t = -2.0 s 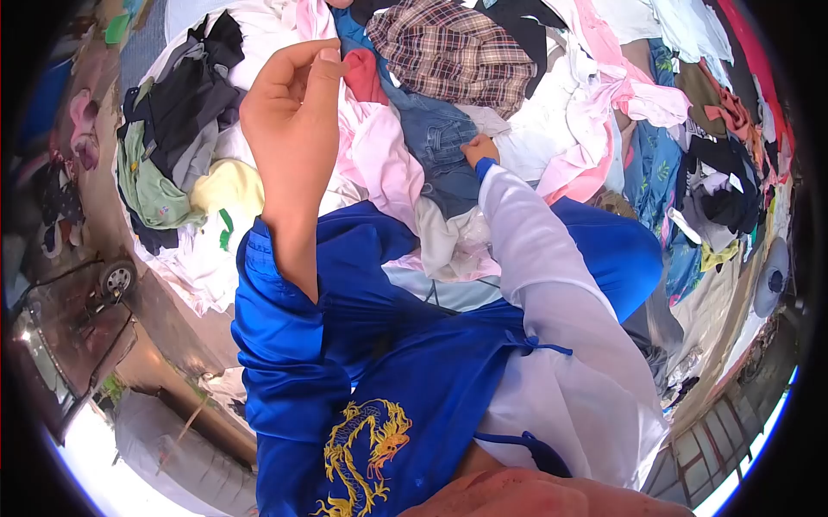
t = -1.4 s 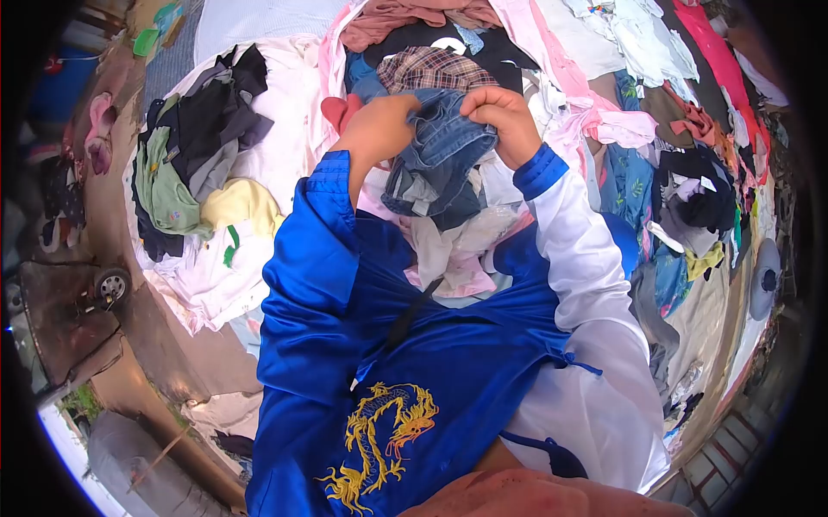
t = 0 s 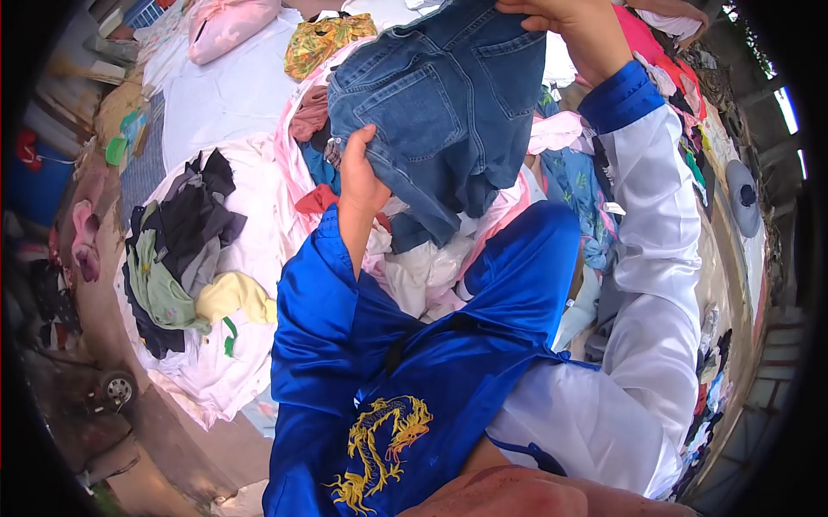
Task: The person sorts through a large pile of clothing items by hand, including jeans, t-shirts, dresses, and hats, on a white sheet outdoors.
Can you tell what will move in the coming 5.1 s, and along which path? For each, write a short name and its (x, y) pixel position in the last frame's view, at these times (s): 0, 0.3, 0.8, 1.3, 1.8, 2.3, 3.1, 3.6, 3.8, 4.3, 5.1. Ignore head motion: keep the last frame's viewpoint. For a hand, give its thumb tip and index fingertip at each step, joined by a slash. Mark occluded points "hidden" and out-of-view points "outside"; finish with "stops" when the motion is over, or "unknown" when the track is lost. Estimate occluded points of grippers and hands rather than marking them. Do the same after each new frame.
blue denim jeans: (440, 116) (434, 120) (437, 168) (405, 177) (272, 164) (185, 391) (308, 515) stops
red and white garment: (318, 200) (318, 200) (318, 200) (318, 200) (318, 200) (318, 200) (318, 200) (318, 200) (318, 200) (327, 198) (443, 216)
left hand: (373, 126)/(388, 112) (339, 119)/(359, 99) (375, 137)/(380, 135) (338, 135)/(341, 131) (120, 138)/(131, 123) unknown
right hand: outside outside (491, 109)/(478, 109) (468, 110)/(460, 115) (465, 107)/(463, 106) (445, 120)/(440, 122) (420, 139)/(418, 139) (395, 211)/(396, 213) (382, 244)/(390, 237) (379, 223)/(377, 218) (477, 207)/(475, 207)

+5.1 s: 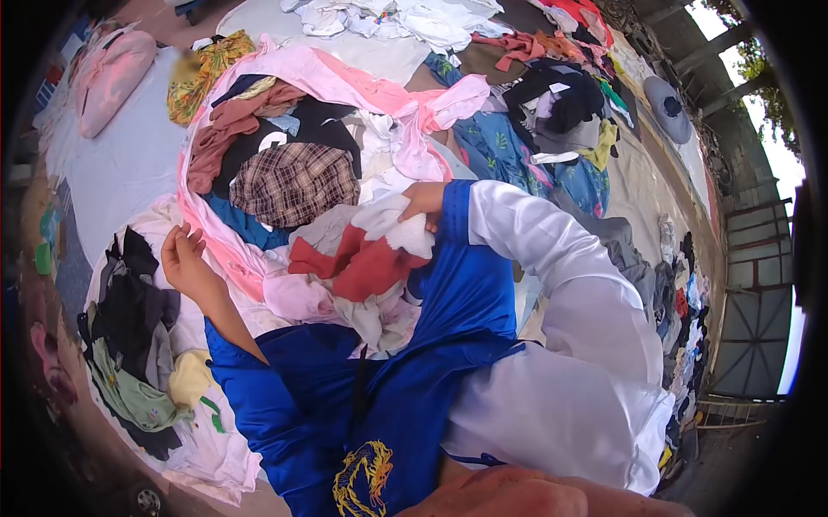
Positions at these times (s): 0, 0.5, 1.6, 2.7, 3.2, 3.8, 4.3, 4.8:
red and white garment: (369, 252) (545, 23) hidden hidden hidden hidden hidden hidden
light grey garment: (323, 230) (323, 230) (318, 231) (361, 179) (199, 324) outside stops
clear plastic bag with white garment: (387, 274) (387, 274) (387, 274) (387, 274) (387, 274) (387, 274) (385, 288) (355, 186)
left hand: (178, 235)/(178, 228) (186, 202)/(185, 194) (260, 206)/(251, 196) (318, 179)/(313, 177) (189, 432)/(182, 432) (242, 510)/(235, 509) (232, 215)/(234, 208) (251, 200)/(249, 192)
right hand: (402, 220)/(399, 219) (573, 47)/(568, 41) (300, 213)/(302, 204) (361, 183)/(355, 154) (332, 189)/(322, 176) (332, 213)/(326, 204) (399, 291)/(371, 276) (368, 181)/(365, 178)

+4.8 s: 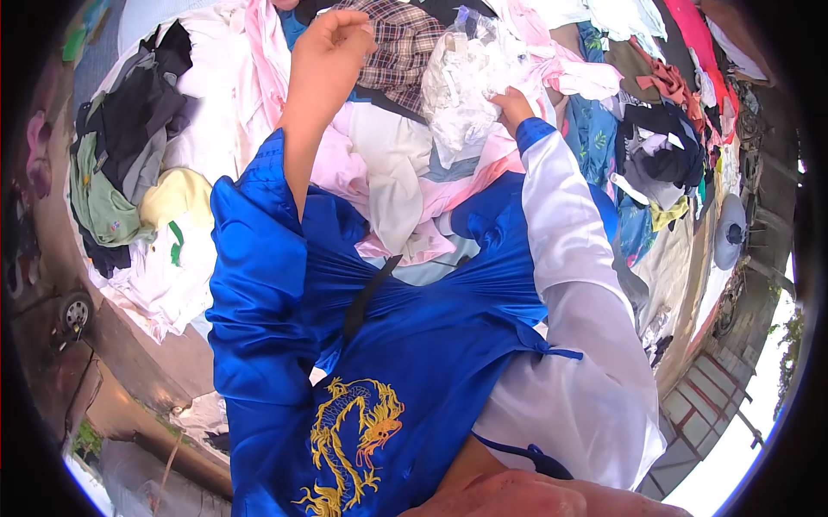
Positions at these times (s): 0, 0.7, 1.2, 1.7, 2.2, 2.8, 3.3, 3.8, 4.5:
clear plastic bag with white garment: (466, 88) (460, 84) (435, 49) (482, 43) (298, 25) (195, 481) hidden hidden (228, 454)
white sweatshirt with small purple motif: (392, 168) (392, 168) (392, 168) (392, 168) (392, 168) (392, 168) (391, 170) (405, 131) (607, 68)
left hand: (368, 31)/(366, 21) (411, 52)/(408, 21) (444, 52)/(433, 45) (434, 50)/(428, 38) (269, 49)/(251, 40) (215, 483)/(212, 480) (144, 214)/(138, 194) (311, 47)/(311, 37) (435, 105)/(406, 39)
right hand: (487, 93)/(483, 88) (485, 97)/(485, 87) (488, 88)/(490, 50) (493, 96)/(479, 71) (455, 89)/(448, 61) (415, 101)/(408, 91) (408, 168)/(417, 167) (419, 78)/(418, 85) unknown

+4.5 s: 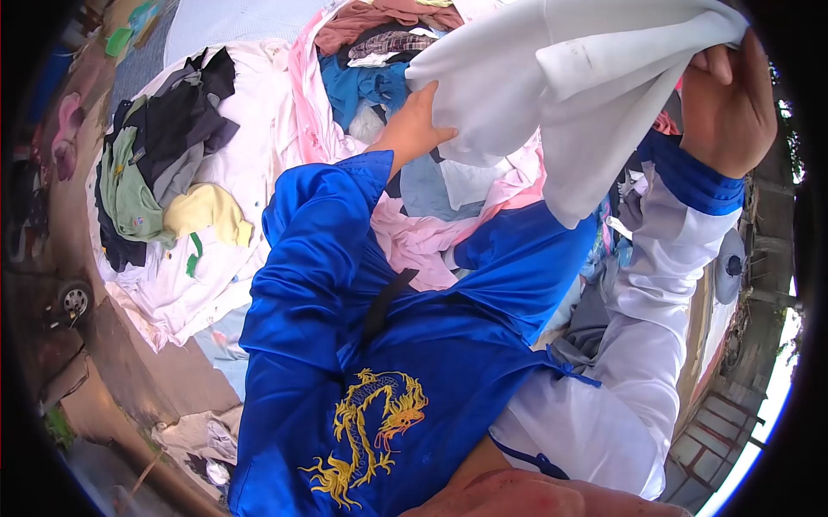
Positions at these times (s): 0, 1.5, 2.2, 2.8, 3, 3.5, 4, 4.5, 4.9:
white sweatshirt with small purple motif: (569, 90) (526, 103) (443, 46) (443, 46) (434, 47) (428, 66) (425, 165) (530, 31) hidden
brown plaid skirt: (388, 47) (388, 47) (388, 47) (388, 47) (388, 47) (388, 47) (388, 47) (388, 47) (405, 90)
left hand: (452, 135)/(432, 84) (336, 30)/(334, 28) (452, 196)/(453, 169) (467, 219)/(475, 206) (468, 217)/(470, 205) (466, 208)/(472, 196) (468, 213)/(479, 193) (469, 216)/(474, 205) (466, 212)/(467, 200)

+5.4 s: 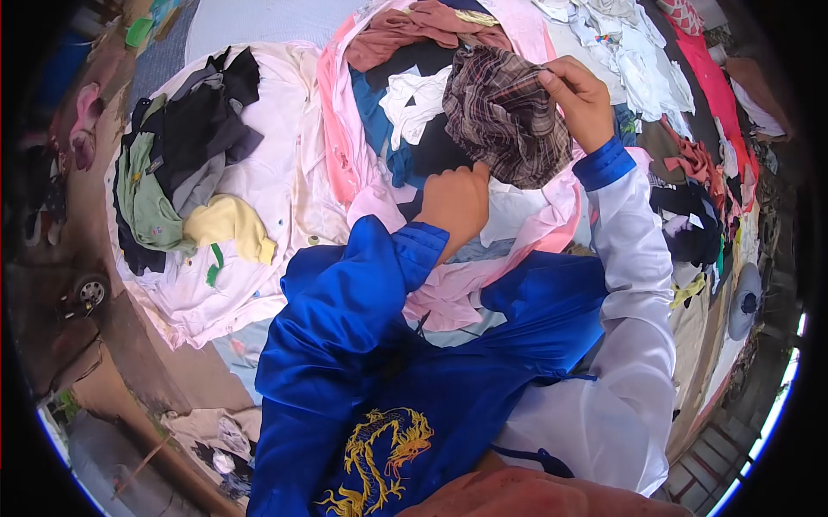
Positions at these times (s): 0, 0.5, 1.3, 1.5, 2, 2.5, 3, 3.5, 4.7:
brown plaid skirt: (507, 116) (532, 258) (481, 170) (486, 131) (498, 175) (460, 167) (450, 161) (166, 156) (165, 174)
left hand: (480, 195)/(473, 177) (545, 192)/(558, 188) (417, 109)/(416, 95) (423, 98)/(422, 85) (449, 138)/(457, 118) (398, 82)/(409, 86) (330, 84)/(346, 81) (164, 222)/(164, 215) (472, 223)/(465, 204)
right hand: (542, 78)/(541, 75) (587, 297)/(588, 269) (606, 162)/(605, 153) (621, 156)/(619, 146) (638, 149)/(617, 141) (585, 145)/(570, 138) (601, 147)/(588, 133) (580, 142)/(570, 138) (452, 106)/(453, 95)

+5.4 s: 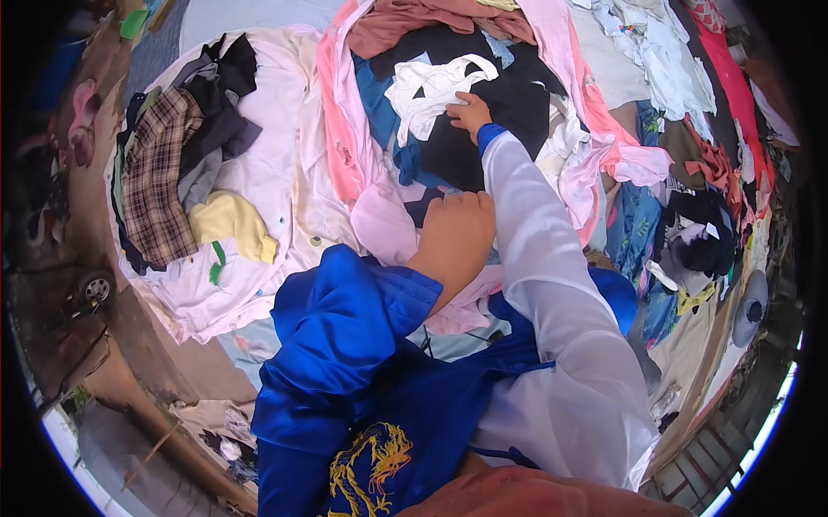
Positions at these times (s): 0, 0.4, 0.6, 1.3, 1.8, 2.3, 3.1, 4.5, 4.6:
small white strappy top: (433, 90) (425, 119) (527, 187) (683, 91) hidden hidden hidden hidden hidden
left hand: (484, 233)/(475, 212) (483, 206)/(463, 139) (484, 197)/(472, 154) (516, 259)/(513, 237) (496, 262)/(501, 244) (481, 257)/(480, 247) (469, 254)/(472, 229) (479, 253)/(482, 215) (485, 253)/(484, 211)
right hand: (446, 107)/(457, 96) (494, 140)/(473, 127) (635, 198)/(590, 165) (721, 104)/(722, 96) (481, 88)/(488, 82) (390, 194)/(404, 184) (363, 184)/(367, 175) (525, 36)/(534, 27) (508, 22)/(515, 14)

